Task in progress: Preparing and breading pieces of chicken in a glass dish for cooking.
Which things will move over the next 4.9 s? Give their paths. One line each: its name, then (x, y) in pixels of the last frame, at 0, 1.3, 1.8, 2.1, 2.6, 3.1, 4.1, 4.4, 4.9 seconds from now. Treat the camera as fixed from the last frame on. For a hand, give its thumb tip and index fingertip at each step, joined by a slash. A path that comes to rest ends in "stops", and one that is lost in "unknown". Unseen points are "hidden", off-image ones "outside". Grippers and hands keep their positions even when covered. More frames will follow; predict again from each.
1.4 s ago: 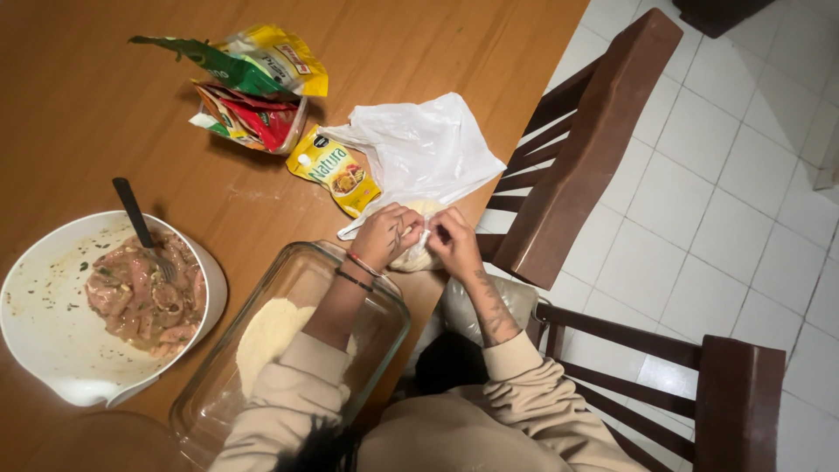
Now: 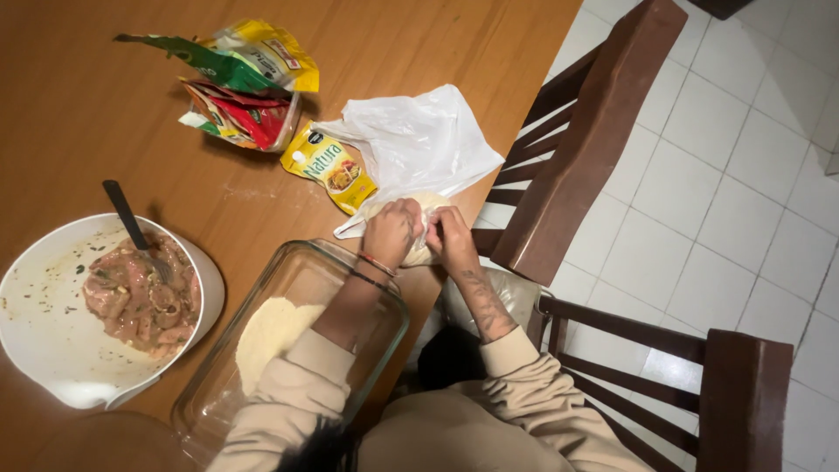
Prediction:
left hand: (422, 219)/(408, 225) (418, 228)/(416, 221) (419, 227)/(416, 219) (418, 225)/(417, 218) (421, 229)/(416, 222) (417, 229)/(413, 221) (414, 215)/(407, 216) (412, 234)/(410, 211) (395, 234)/(397, 226)
right hand: (429, 225)/(432, 223) (429, 229)/(425, 224) (426, 224)/(427, 225) (431, 225)/(433, 221) (431, 232)/(421, 224) (435, 230)/(440, 233) (443, 225)/(441, 225) (436, 235)/(424, 205) (430, 226)/(425, 226)

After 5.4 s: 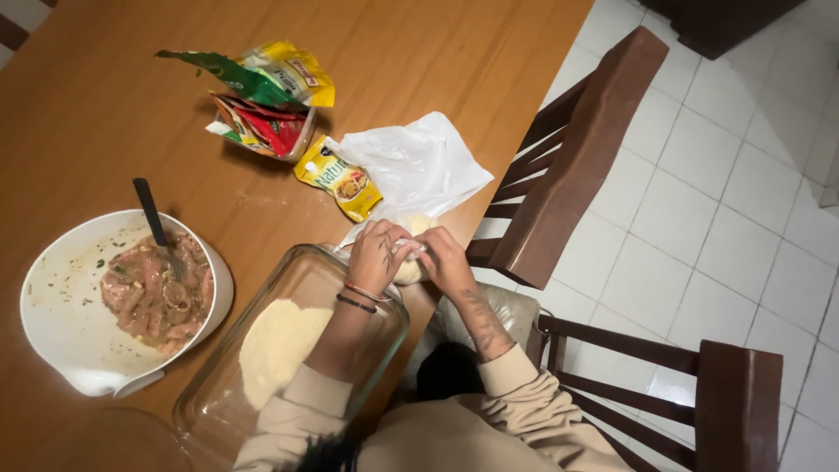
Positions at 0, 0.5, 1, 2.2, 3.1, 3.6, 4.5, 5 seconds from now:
clear plastic bag of breadcrumbs: (410, 253) (404, 251) (411, 250) (347, 356) (333, 369) (332, 340) (340, 330) (329, 337)
left hand: (414, 249)/(411, 242) (387, 220)/(383, 227) (407, 244)/(385, 215) (375, 394)/(323, 323) (297, 375)/(305, 371) (263, 373)/(268, 372) (250, 379)/(250, 373) (253, 373)/(254, 369)
right hand: (419, 253)/(415, 239) (427, 239)/(425, 236) (430, 244)/(426, 246) (352, 357)/(353, 355) (371, 362)/(369, 275) (363, 376)/(353, 350) (373, 328)/(377, 273) (367, 316)/(357, 274)

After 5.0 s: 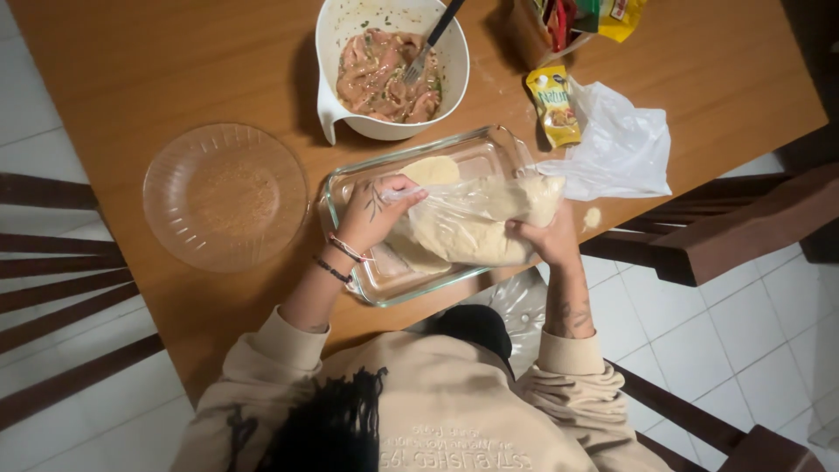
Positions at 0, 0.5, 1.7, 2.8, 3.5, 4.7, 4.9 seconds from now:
clear plastic bag of breadcrumbs: (480, 220) (477, 217) (480, 224) (452, 186) (452, 181) (573, 204) (579, 206)
left hand: (420, 197)/(420, 196) (416, 195)/(418, 196) (419, 232)/(424, 231) (387, 173)/(389, 172) (387, 165)/(388, 167) (532, 150)/(531, 151) (542, 147)/(540, 148)
right hand: (507, 230)/(521, 194) (516, 222)/(527, 190) (523, 219)/(524, 189) (498, 183)/(499, 161) (495, 179)/(496, 156) (619, 213)/(629, 205) (628, 220)/(632, 213)

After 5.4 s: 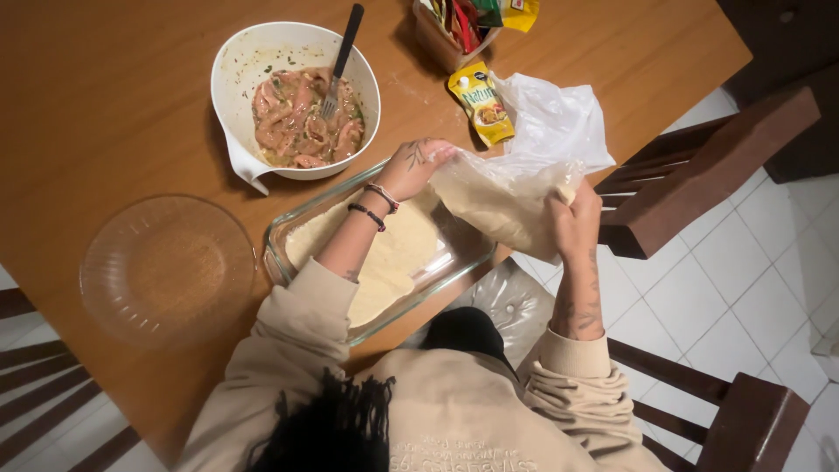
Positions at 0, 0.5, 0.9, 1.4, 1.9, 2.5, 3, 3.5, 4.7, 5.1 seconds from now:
clear plastic bag of breadcrumbs: (505, 202) (498, 201) (511, 210) (533, 232) (532, 241) (502, 250) (506, 251) (525, 225) (477, 196) (450, 203)
left hand: (452, 152)/(455, 151) (448, 148)/(450, 149) (455, 160)/(458, 157) (475, 193)/(475, 194) (464, 215)/(466, 215) (427, 237)/(432, 237) (432, 235)/(438, 238) (459, 198)/(460, 200) (405, 172)/(408, 173) (373, 188)/(378, 188)
right hand: (551, 202)/(553, 195) (549, 199)/(548, 192) (562, 212)/(561, 205) (581, 222)/(583, 215) (574, 225)/(575, 218) (533, 226)/(535, 220) (540, 227)/(539, 218) (563, 211)/(563, 204) (514, 176)/(511, 163) (483, 183)/(481, 170)

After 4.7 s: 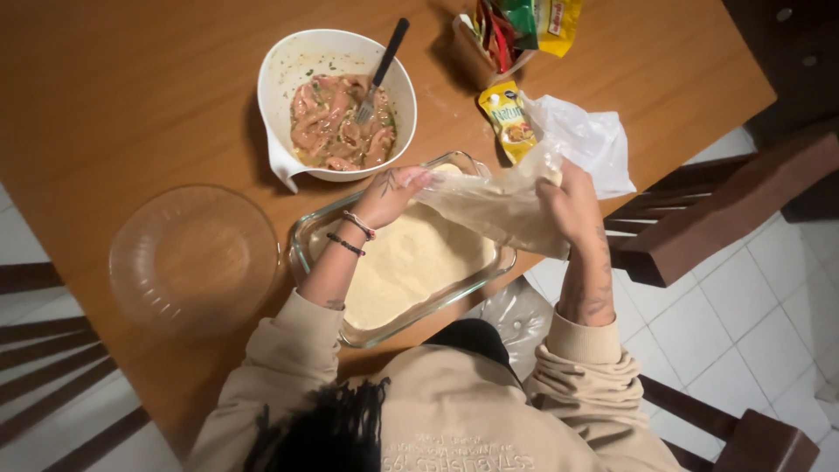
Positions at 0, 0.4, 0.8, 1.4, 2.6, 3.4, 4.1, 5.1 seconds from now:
clear plastic bag of breadcrumbs: (501, 206) (475, 209) (471, 212) (526, 230) (490, 232) (503, 232) (506, 220) (542, 167)
left hand: (433, 176)/(435, 177) (401, 188)/(405, 188) (392, 200)/(395, 200) (491, 204)/(492, 216) (433, 225)/(433, 217) (444, 205)/(443, 203) (456, 190)/(453, 199) (525, 101)/(520, 109)
right hand: (539, 191)/(538, 178) (509, 194)/(508, 182) (505, 196)/(504, 185) (561, 229)/(557, 212) (527, 229)/(516, 216) (532, 219)/(530, 213) (545, 215)/(542, 210) (582, 162)/(584, 155)

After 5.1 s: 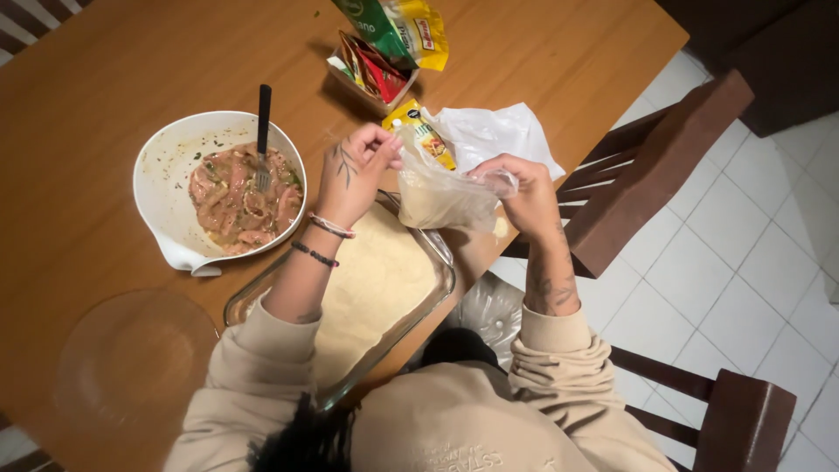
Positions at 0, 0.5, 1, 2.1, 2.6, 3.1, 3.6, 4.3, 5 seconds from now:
clear plastic bag of breadcrumbs: (443, 193) (434, 165) (434, 175) (400, 208) stops
left hand: (395, 142)/(397, 148) (407, 129)/(407, 136) (415, 173)/(412, 150) (288, 362)/(286, 337) (295, 363)/(294, 340) (375, 359)/(368, 346) (395, 337)/(389, 325) (419, 368)/(422, 359) (367, 284)/(377, 273)
right hand: (477, 180)/(473, 175) (461, 168)/(459, 155) (461, 167)/(492, 126) (305, 362)/(291, 324) (366, 289)/(360, 263) (371, 246)/(361, 235) (361, 243)/(364, 243) (344, 224)/(347, 223) (345, 255)/(337, 238)

